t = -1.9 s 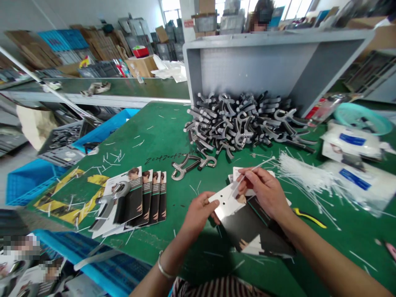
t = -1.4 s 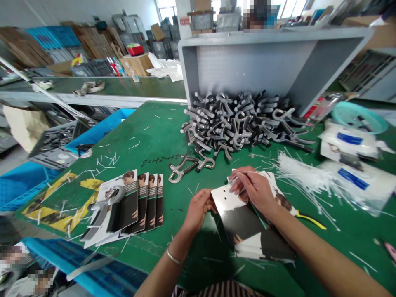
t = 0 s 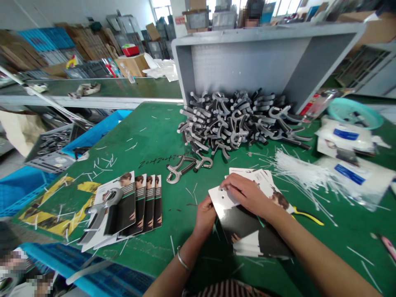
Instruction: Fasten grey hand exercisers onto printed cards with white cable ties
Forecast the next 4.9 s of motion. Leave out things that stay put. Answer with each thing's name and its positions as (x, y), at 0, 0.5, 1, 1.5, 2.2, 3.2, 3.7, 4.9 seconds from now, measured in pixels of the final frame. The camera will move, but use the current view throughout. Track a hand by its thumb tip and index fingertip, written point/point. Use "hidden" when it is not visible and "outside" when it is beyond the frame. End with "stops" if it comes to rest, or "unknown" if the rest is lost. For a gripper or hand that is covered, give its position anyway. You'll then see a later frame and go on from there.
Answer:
printed backing card: (235, 213) (236, 212) (234, 212) (242, 203) (248, 216) (263, 224) stops
grey hand exerciser: (200, 162) (200, 162) (200, 162) (198, 161) (199, 160) (201, 185) (258, 193) (261, 218)
white cable tie: hidden hidden (224, 191) (235, 216) (248, 229) (263, 243) stops
left hand: (224, 203)/(224, 197) (224, 203)/(215, 189) (219, 193)/(221, 192) (224, 218)/(224, 222) (232, 230)/(232, 232) (195, 189)/(194, 189) (242, 192)/(242, 188) (261, 205)/(263, 205)
right hand: (229, 187)/(222, 189) (222, 200)/(222, 198) (233, 187)/(232, 190) (201, 171)/(199, 162) (206, 166)/(202, 161) (307, 192)/(300, 182) (291, 209)/(276, 197) (266, 210)/(266, 214)

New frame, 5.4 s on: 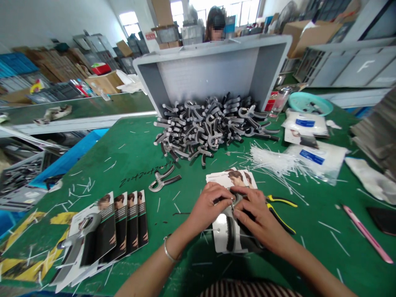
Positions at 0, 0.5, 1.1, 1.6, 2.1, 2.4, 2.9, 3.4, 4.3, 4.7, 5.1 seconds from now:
grey hand exerciser: (231, 213) (232, 213) (232, 213) (232, 214) (232, 215) (232, 215) (231, 218) (232, 220) (229, 201) (228, 200) (227, 207)
left hand: (233, 201)/(236, 202) (234, 202)/(236, 204) (233, 201)/(235, 203) (232, 201)/(234, 202) (232, 202)/(236, 202) (232, 198)/(234, 201) (234, 202)/(236, 203) (234, 203)/(238, 205) (239, 223)/(239, 229) (243, 240)/(240, 226) (219, 229)/(222, 223)
right hand: (236, 212)/(236, 217) (236, 207)/(235, 212) (236, 207)/(236, 213) (235, 208)/(236, 214) (234, 204)/(233, 209) (236, 210)/(236, 214) (236, 210)/(236, 215) (236, 210)/(236, 214) (235, 204)/(228, 197) (236, 205)/(230, 201) (228, 245)/(231, 248)

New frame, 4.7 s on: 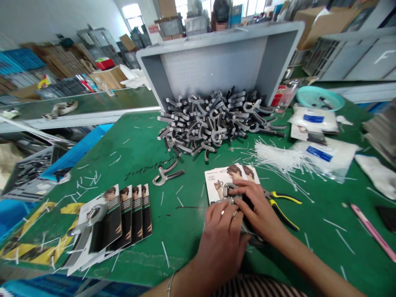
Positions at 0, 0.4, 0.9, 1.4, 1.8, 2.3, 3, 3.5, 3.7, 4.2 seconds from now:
left hand: (245, 233)/(242, 219) (221, 223)/(224, 217) (215, 224)/(219, 222) (216, 218)/(216, 216) (217, 219)/(219, 218) (217, 218)/(219, 218) (219, 219)/(222, 219) (216, 220)/(223, 219) (217, 220)/(222, 217) (216, 218)/(215, 210)
right hand: (239, 199)/(233, 195) (230, 238)/(232, 241) (226, 224)/(223, 226) (225, 221)/(225, 223) (223, 221)/(224, 223) (224, 221)/(225, 224) (223, 220)/(225, 223) (224, 219)/(226, 221) (224, 216)/(224, 216) (224, 220)/(224, 222)

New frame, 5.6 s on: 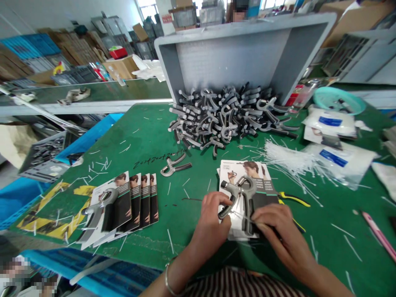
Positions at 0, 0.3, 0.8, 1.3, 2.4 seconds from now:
printed backing card: (241, 196) (247, 198) (233, 207) (235, 203) (218, 172)
grey hand exerciser: (240, 197) (241, 197) (232, 205) (234, 202) (217, 173)
yellow-handled cutting pliers: (290, 202) (286, 202) (309, 217) (272, 238) (237, 237)
white cable tie: (241, 216) (240, 214) (237, 217) (234, 221) hidden
left hand: (222, 218)/(230, 207) (227, 206)/(221, 187) (219, 206)/(215, 193) (226, 207)/(220, 188) (210, 188)/(206, 177)
right hand: (263, 225)/(258, 223) (286, 211)/(290, 190) (308, 227)/(289, 223) (280, 246)/(263, 246) (250, 252)/(222, 255)

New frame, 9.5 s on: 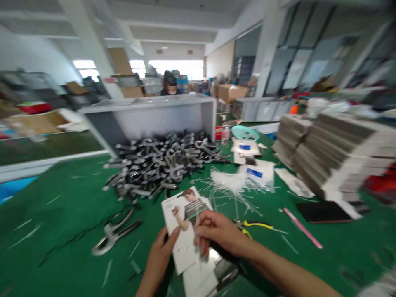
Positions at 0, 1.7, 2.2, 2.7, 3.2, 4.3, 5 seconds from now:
printed backing card: (191, 227) (170, 252) (171, 252) (166, 254) (163, 250) (163, 248) (164, 253)
white cable tie: (199, 233) (160, 245) (162, 245) (161, 249) hidden hidden (169, 265)
left hand: (184, 220)/(183, 217) (163, 263)/(162, 257) (164, 260)/(165, 258) unknown
right hand: (192, 234)/(194, 230) (165, 241)/(164, 244) (165, 240)/(166, 242) (169, 240)/(161, 250) (166, 242)/(160, 246) (166, 247)/(163, 247) (200, 210)/(197, 210)

